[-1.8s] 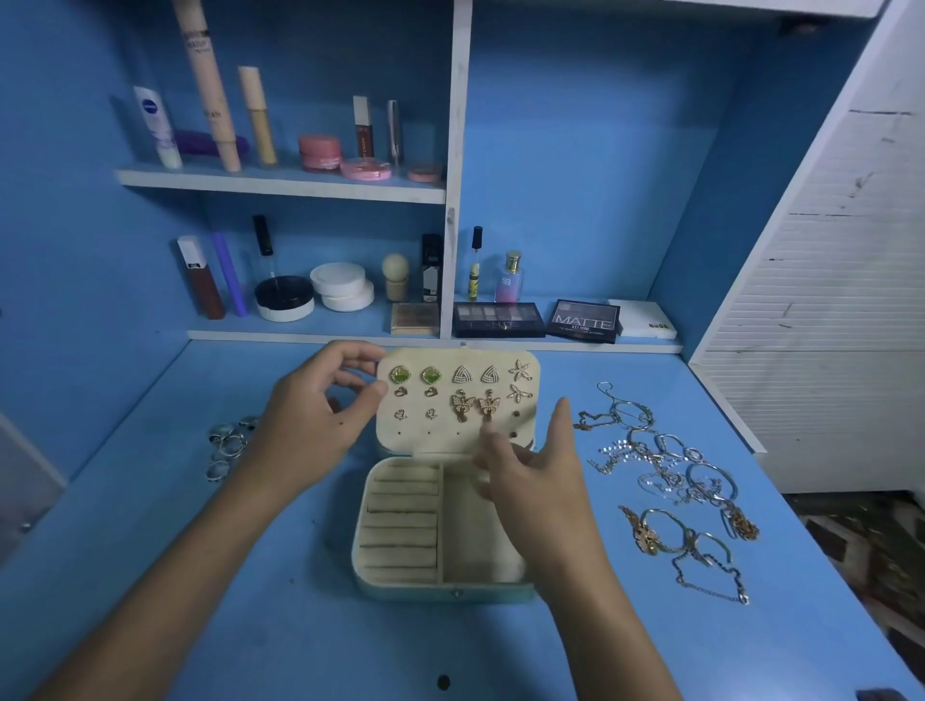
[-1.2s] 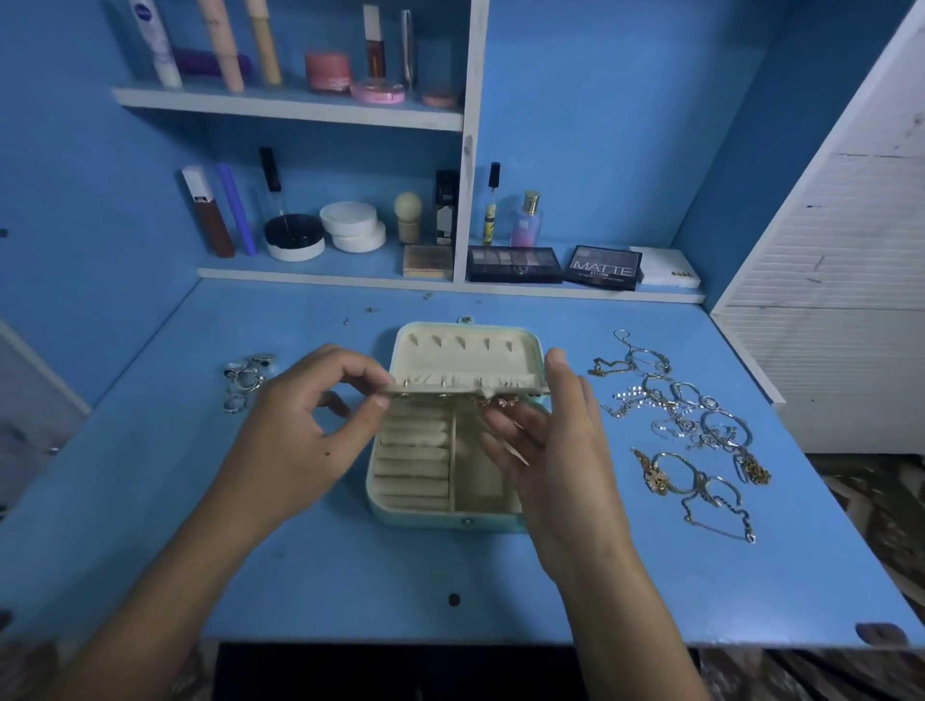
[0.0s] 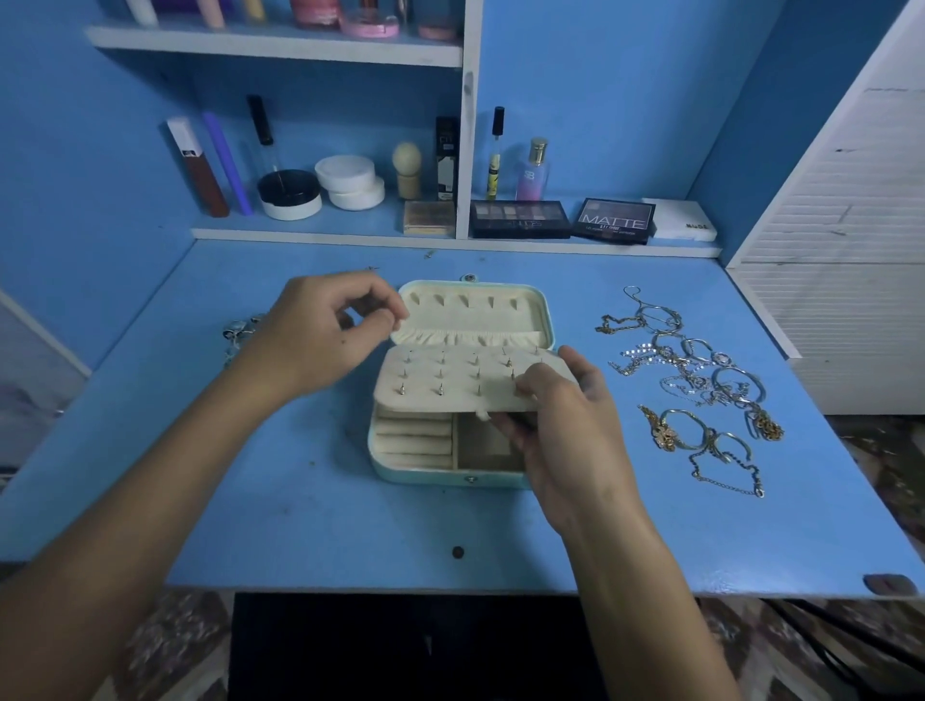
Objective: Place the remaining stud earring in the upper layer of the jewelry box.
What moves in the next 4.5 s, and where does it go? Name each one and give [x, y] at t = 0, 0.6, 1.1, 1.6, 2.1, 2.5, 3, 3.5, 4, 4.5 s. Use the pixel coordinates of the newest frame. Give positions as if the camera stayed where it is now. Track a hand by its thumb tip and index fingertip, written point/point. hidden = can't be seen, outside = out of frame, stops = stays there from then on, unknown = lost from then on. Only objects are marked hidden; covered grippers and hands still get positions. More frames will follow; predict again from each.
tiny earring back: [429, 254] hidden hidden [430, 256] [439, 244] [462, 259] [495, 313] [508, 334] [510, 340] [510, 342]
left hand: [386, 318]/[403, 322] [417, 251]/[423, 254] [417, 258]/[422, 260] [424, 255]/[419, 256] [433, 250]/[440, 246] [453, 267]/[465, 263] [497, 314]/[493, 322] [507, 334]/[512, 337] stops

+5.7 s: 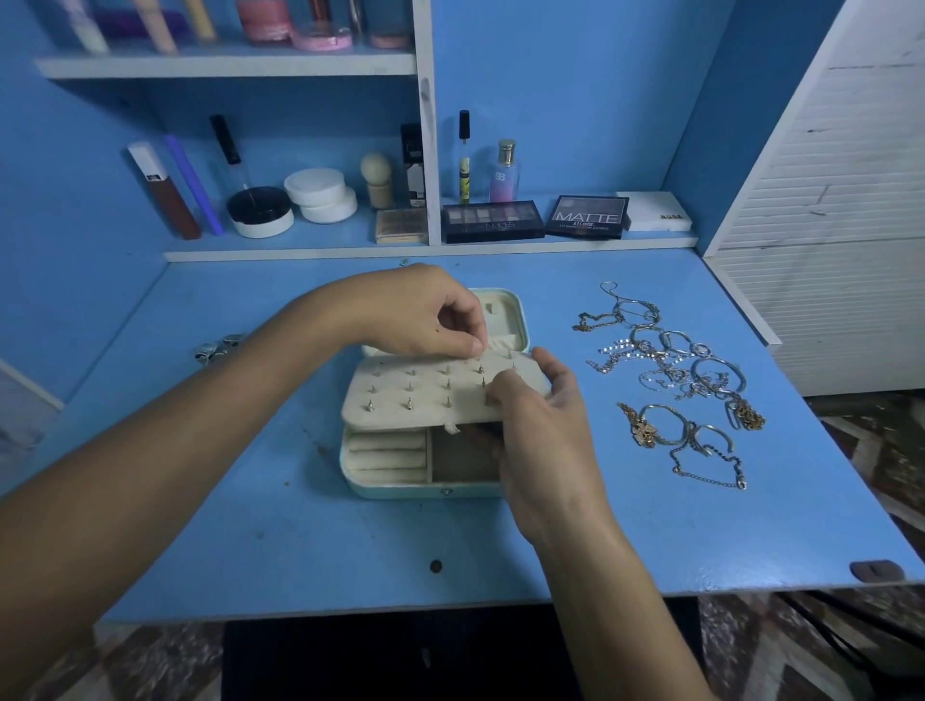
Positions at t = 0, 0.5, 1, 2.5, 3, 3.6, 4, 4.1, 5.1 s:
jewelry box with hinged cream earring panel: [442, 390] [442, 391] [441, 393] [441, 301] [441, 304] [444, 319] [446, 320] [447, 322] [425, 319]
left hand: [482, 347]/[485, 350] [478, 351]/[480, 356] [474, 358]/[480, 360] [350, 273]/[364, 267] [362, 293]/[365, 258] [370, 320]/[377, 305] [374, 333]/[380, 310] stops
right hand: [489, 382]/[516, 343] [489, 384]/[517, 344] [489, 387]/[515, 344] [514, 298]/[549, 289] [520, 235]/[511, 234] [486, 269]/[484, 290] [485, 271]/[486, 291] [485, 267]/[484, 286] [346, 276]/[346, 277]

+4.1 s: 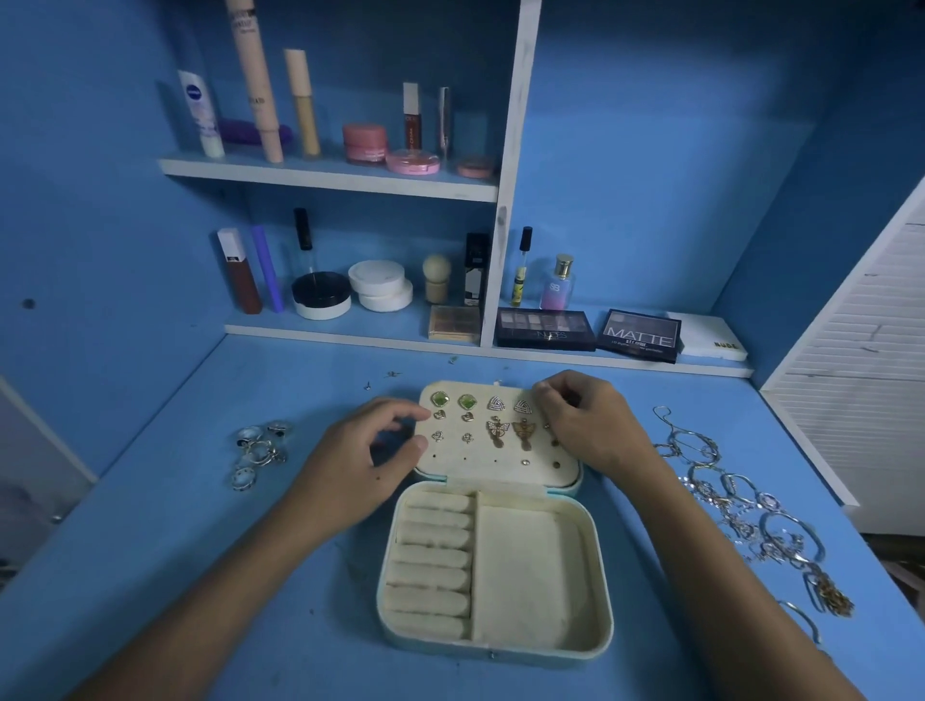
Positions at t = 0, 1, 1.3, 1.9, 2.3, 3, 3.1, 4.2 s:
jewelry box with hinged cream earring panel: [496, 437] [476, 434] [475, 433] [475, 432] [492, 433] [487, 434] [486, 434] [487, 427]
small silver stud earring: [393, 374] [389, 372] [386, 372] [398, 350] [431, 329] [514, 405] [512, 408] [500, 442]
left hand: [421, 442]/[431, 418] [421, 439]/[429, 418] [421, 439]/[428, 418] [422, 438]/[429, 417] [423, 441]/[429, 417] [418, 432]/[430, 416] [417, 430]/[429, 416] [417, 399]/[438, 365]
right hand: [538, 382]/[535, 401] [395, 370]/[394, 370] [393, 371]/[394, 373] [408, 345]/[402, 348] [447, 332]/[434, 334] [531, 414]/[514, 407] [530, 419]/[513, 411] [516, 455]/[503, 442]

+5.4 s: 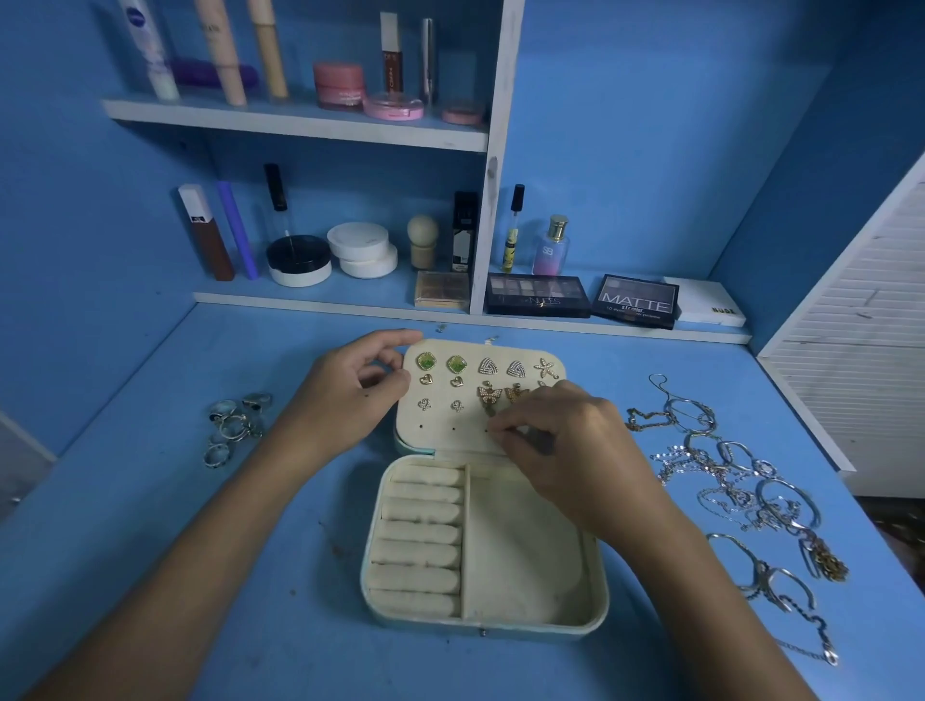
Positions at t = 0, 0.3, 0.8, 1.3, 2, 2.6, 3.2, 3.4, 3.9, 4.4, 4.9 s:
jewelry box with hinged cream earring panel: [478, 399] [479, 399] [477, 399] [482, 392] [492, 396] [484, 470] [484, 500] [483, 490] stops
left hand: [405, 373]/[426, 336] [405, 373]/[426, 337] [406, 373]/[427, 337] [407, 369]/[426, 331] [403, 367]/[419, 328] [380, 475]/[386, 468] [365, 533]/[383, 532] [372, 470]/[386, 472] [423, 325]/[432, 323] [443, 326]/[450, 330] [434, 317]/[427, 306]
right hand: [498, 434]/[489, 429] [493, 429]/[481, 426] [503, 414]/[483, 406] [504, 435]/[490, 419] [499, 427]/[535, 408] [596, 437]/[544, 425] [529, 493]/[552, 442] [531, 496]/[548, 445] stops

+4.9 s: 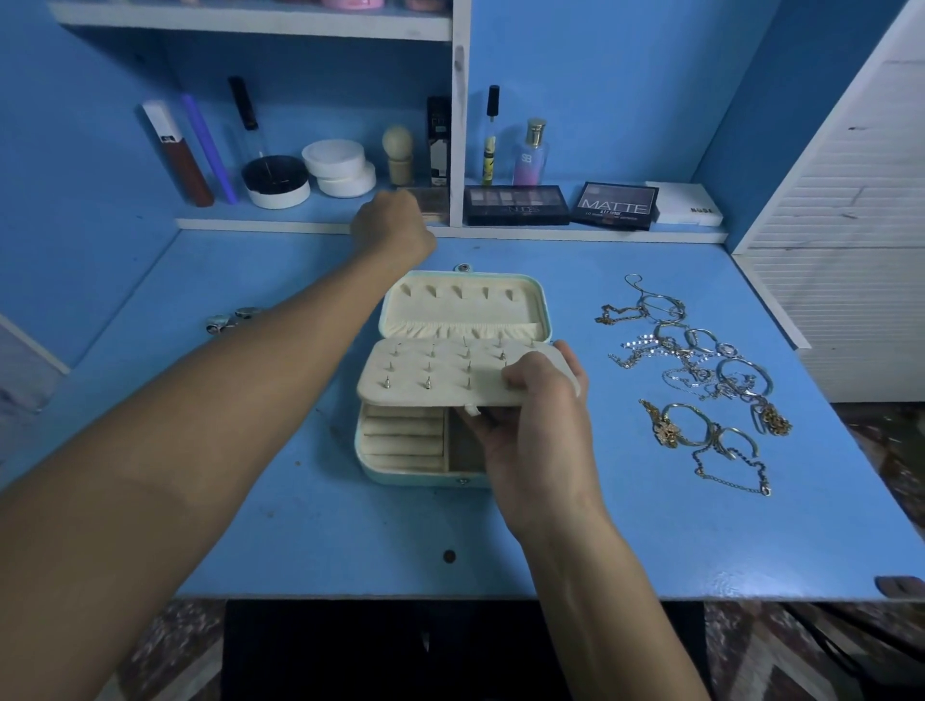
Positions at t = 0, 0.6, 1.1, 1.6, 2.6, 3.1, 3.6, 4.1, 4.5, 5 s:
tiny earring back: [432, 243] [437, 222] [450, 229] [465, 306] [474, 333] [474, 335] [475, 339] [472, 336] [473, 336] hidden
left hand: [415, 232]/[408, 222] [425, 222]/[422, 226] [439, 235]/[450, 236] [454, 308]/[462, 311] [466, 333]/[472, 333] [468, 334]/[473, 335] [473, 338]/[476, 340] [471, 336]/[471, 339] [469, 337]/[471, 343] [461, 344]/[468, 348]

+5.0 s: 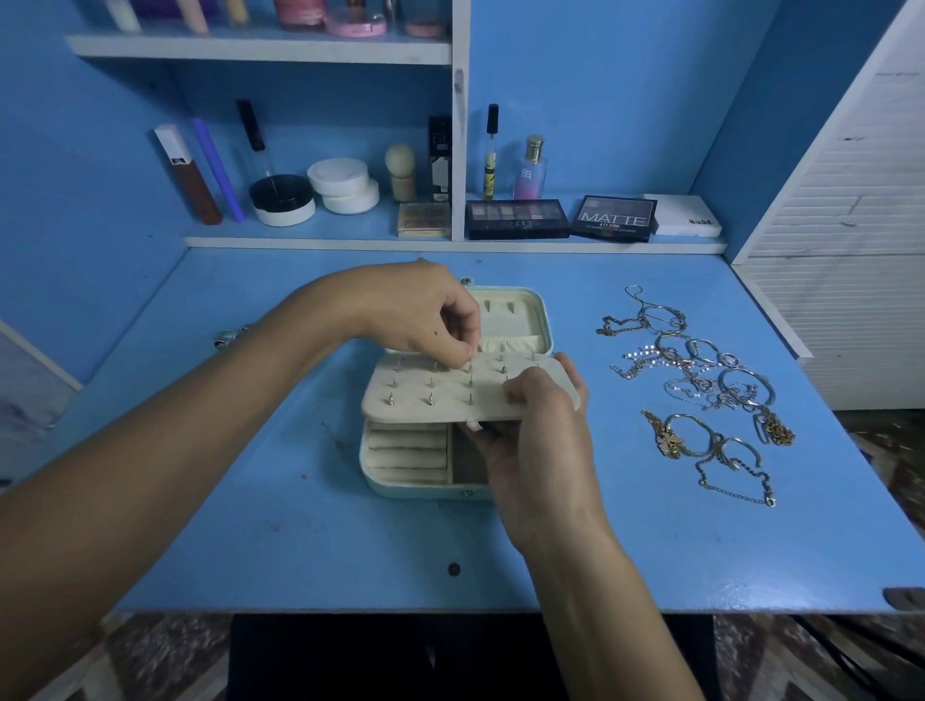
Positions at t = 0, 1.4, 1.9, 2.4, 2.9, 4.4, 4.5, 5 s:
jewelry box with hinged cream earring panel: [465, 387] [469, 299] [464, 296] [465, 305] [465, 319] stops
small silver stud earring: hidden hidden hidden hidden hidden [361, 275] [361, 275] [408, 275]
left hand: [463, 357]/[470, 361] [385, 240]/[402, 252] [386, 251]/[407, 236] [388, 259]/[406, 242] [393, 281]/[405, 266] [358, 273]/[362, 277] [357, 272]/[364, 276] [402, 282]/[410, 274]
right hand: [501, 383]/[517, 337] [526, 297]/[548, 302] [538, 266]/[543, 246] [518, 248]/[518, 238] [505, 268]/[498, 278] [489, 285]/[500, 283] stops

